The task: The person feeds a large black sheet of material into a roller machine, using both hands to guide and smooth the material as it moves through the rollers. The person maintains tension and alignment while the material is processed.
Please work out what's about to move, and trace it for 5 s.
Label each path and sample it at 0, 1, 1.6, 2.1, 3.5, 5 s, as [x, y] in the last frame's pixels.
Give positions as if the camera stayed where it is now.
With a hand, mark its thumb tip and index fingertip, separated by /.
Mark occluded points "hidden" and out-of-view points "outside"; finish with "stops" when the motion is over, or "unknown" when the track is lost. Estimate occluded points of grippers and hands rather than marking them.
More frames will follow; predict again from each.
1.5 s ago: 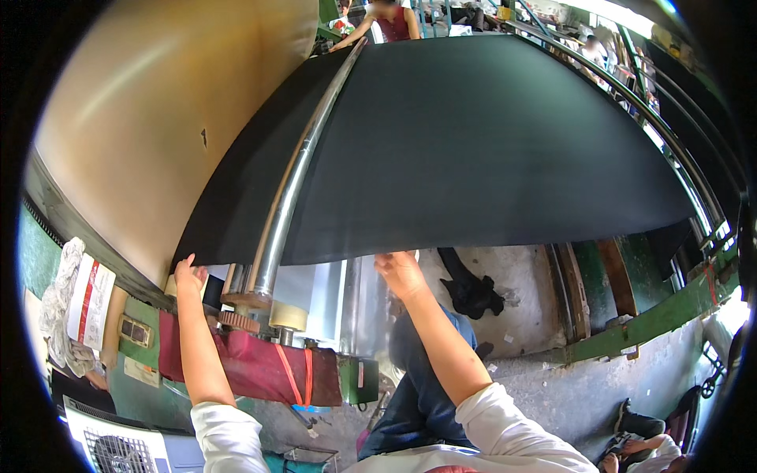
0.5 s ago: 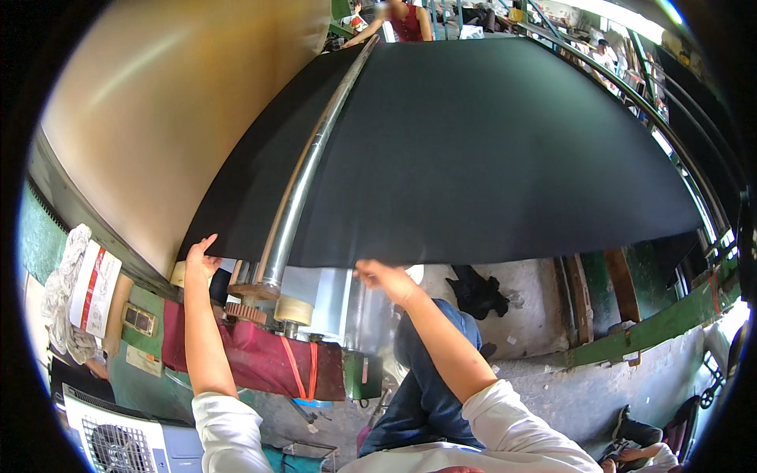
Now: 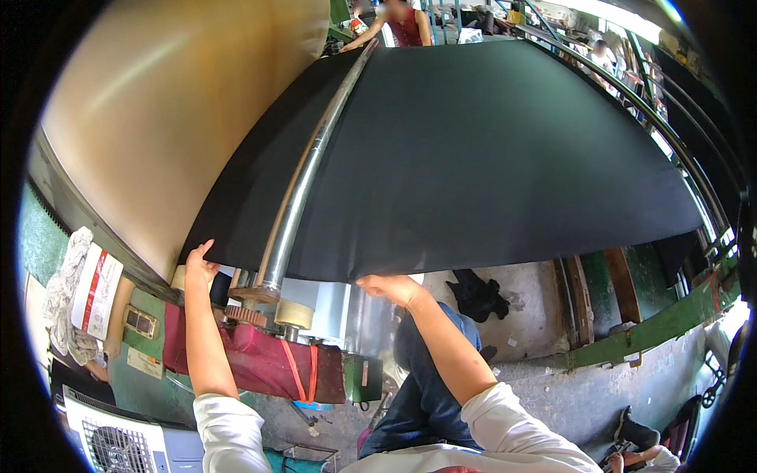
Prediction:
right hand: [361, 279]/[371, 288] [398, 243]/[399, 243] [402, 241]/[404, 240] [375, 250]/[376, 260] [392, 246]/[394, 248] [365, 273]/[373, 279]

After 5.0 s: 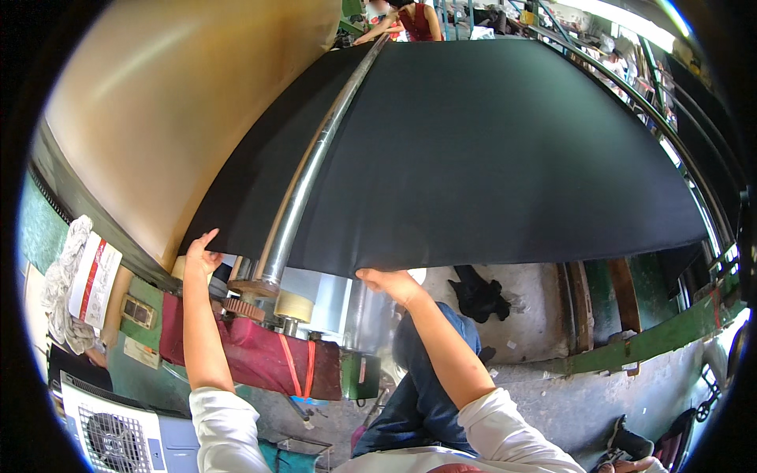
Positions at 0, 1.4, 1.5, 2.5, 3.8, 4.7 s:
right hand: [361, 270]/[369, 277] [374, 253]/[377, 255] [392, 242]/[392, 243] [363, 268]/[372, 279] [383, 241]/[383, 246] [376, 257]/[381, 264]

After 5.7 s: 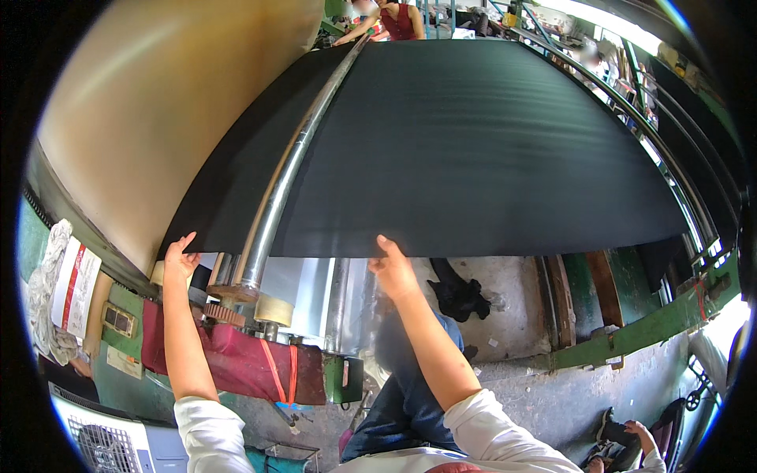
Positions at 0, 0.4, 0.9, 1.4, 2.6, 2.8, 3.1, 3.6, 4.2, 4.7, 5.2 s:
right hand: [383, 237]/[377, 239] [346, 267]/[355, 277] [341, 269]/[352, 284] [343, 271]/[353, 283] [336, 280]/[353, 295] [356, 254]/[355, 260] [350, 270]/[361, 281] [359, 257]/[363, 272] [355, 266]/[360, 273] [377, 244]/[376, 246] [383, 242]/[382, 242]

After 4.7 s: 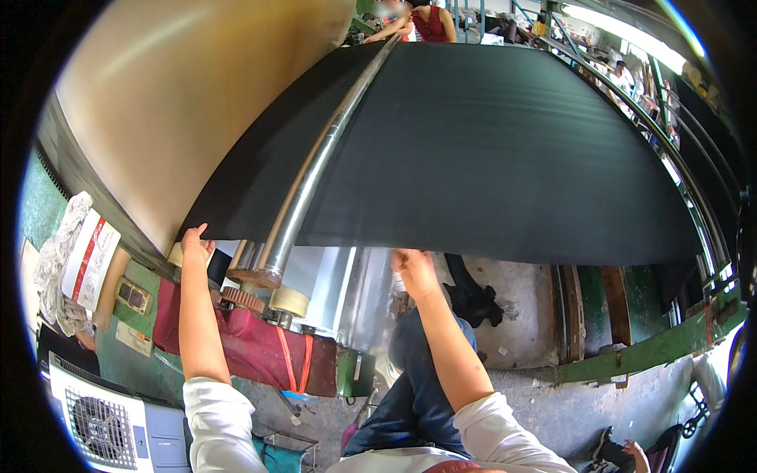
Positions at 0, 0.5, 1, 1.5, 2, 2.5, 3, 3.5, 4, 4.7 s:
left hand: [195, 228]/[202, 223] [198, 223]/[206, 217] [210, 216]/[220, 215] [211, 215]/[222, 215] [196, 224]/[204, 219] [202, 219]/[211, 216] [211, 219]/[218, 215] [199, 222]/[208, 218] [207, 219]/[215, 215] [195, 224]/[198, 223]
right hand: [399, 242]/[398, 244] [406, 240]/[404, 241] [385, 248]/[385, 247] [365, 275]/[379, 288] [370, 268]/[382, 285] [400, 242]/[402, 244] [408, 235]/[409, 236] [382, 246]/[386, 254] [365, 263]/[375, 274] [390, 239]/[389, 249]

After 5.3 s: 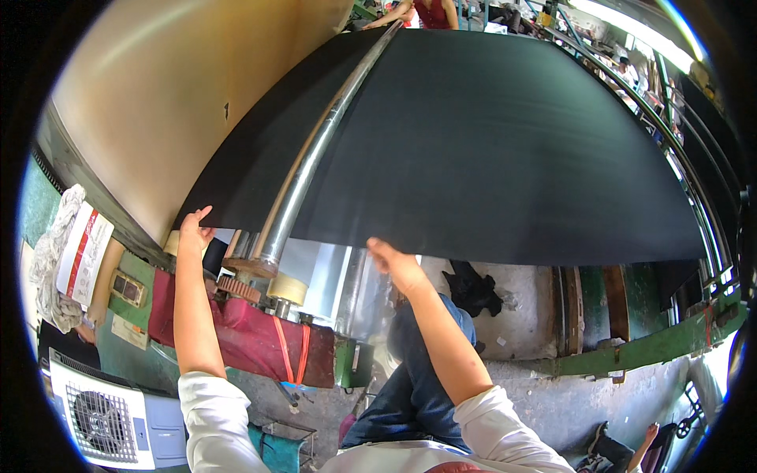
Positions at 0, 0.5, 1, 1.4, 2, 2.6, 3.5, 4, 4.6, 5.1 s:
large black sheet: [450, 142] [449, 148] [419, 149] [384, 158] [380, 153] [408, 144] [418, 148] [420, 151] [423, 149] [417, 148]
left hand: [198, 207]/[205, 205] [212, 204]/[222, 201] [197, 210]/[200, 207] [202, 210]/[204, 208] [191, 220]/[196, 213] [200, 213]/[206, 210] [202, 211]/[204, 207] [203, 210]/[204, 207] [208, 206]/[211, 202] [192, 214]/[198, 208]
right hand: [371, 242]/[378, 250] [354, 260]/[370, 277] [370, 257]/[379, 258] [413, 218]/[411, 224] [405, 222]/[403, 225] [401, 228]/[401, 228] [368, 251]/[376, 255] [364, 263]/[373, 266] [375, 254]/[381, 260] [371, 257]/[377, 262]

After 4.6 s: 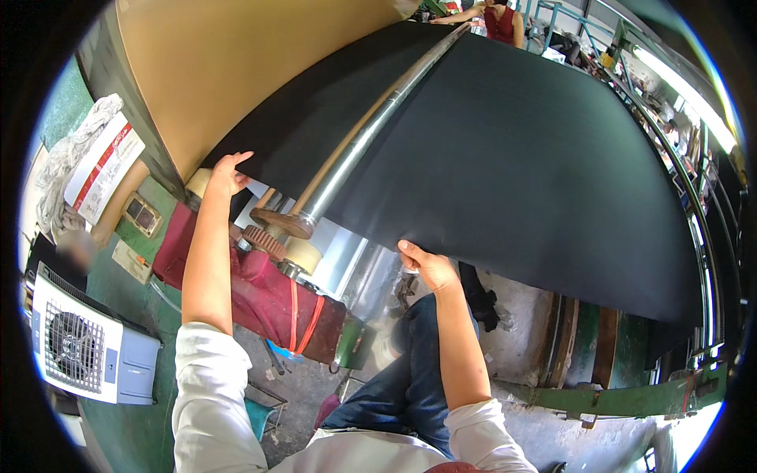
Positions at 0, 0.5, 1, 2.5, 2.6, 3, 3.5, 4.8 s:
large black sheet: [473, 151] [468, 149] [470, 144] [469, 148] [468, 145] [470, 147] [470, 147] [497, 149]
left hand: [239, 154]/[242, 150] [219, 158]/[227, 153] [227, 155]/[228, 155] [242, 151]/[249, 148] [230, 154]/[235, 153] [233, 153]/[236, 152] [238, 153]/[246, 150] [230, 154]/[237, 153]
right hand: [406, 240]/[409, 248] [402, 243]/[406, 249] [437, 222]/[438, 222] [408, 231]/[411, 237] [437, 219]/[437, 223] [414, 229]/[413, 234] [412, 231]/[413, 233] [436, 220]/[437, 223]

